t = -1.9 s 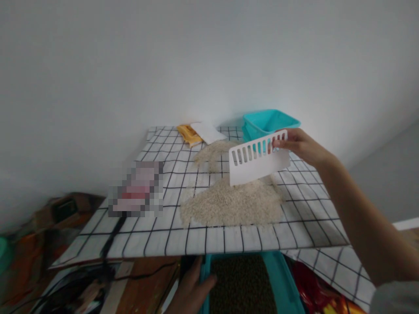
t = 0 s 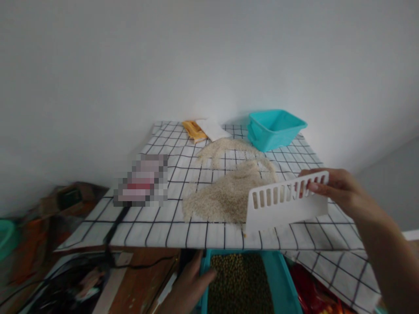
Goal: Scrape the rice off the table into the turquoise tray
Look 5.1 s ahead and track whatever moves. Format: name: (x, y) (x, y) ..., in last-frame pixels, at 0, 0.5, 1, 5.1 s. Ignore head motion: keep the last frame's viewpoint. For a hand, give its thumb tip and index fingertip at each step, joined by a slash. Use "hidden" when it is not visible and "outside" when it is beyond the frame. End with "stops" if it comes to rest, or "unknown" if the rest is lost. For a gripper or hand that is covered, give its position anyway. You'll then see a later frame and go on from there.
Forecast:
white slotted plastic scraper: (287, 202) (297, 204) (303, 219) hidden
right hand: (307, 187)/(300, 189) (314, 187)/(311, 193) (319, 198)/(319, 209) unknown

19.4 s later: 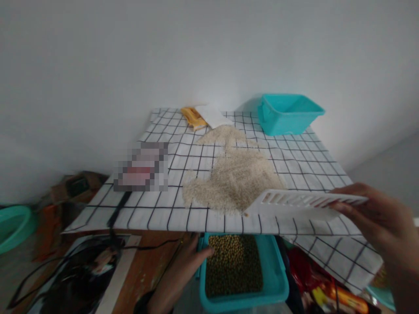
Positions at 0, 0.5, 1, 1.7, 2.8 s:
white slotted plastic scraper: (302, 204) (327, 218) (314, 209) (308, 207) (283, 222)
right hand: (330, 204)/(329, 201) (355, 219)/(355, 214) (340, 209)/(343, 207) (334, 206)/(336, 205) (302, 228)/(297, 226)

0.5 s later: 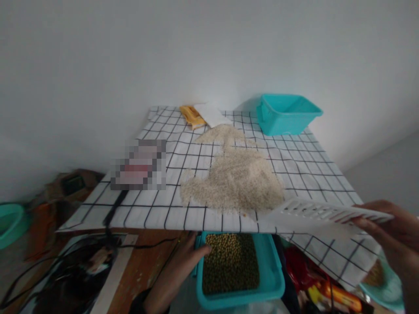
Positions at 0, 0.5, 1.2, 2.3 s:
white slotted plastic scraper: (322, 216) (310, 207) (304, 206) (280, 221)
right hand: (349, 217)/(349, 213) (335, 207)/(338, 206) (329, 205)/(332, 204) (298, 226)/(293, 224)

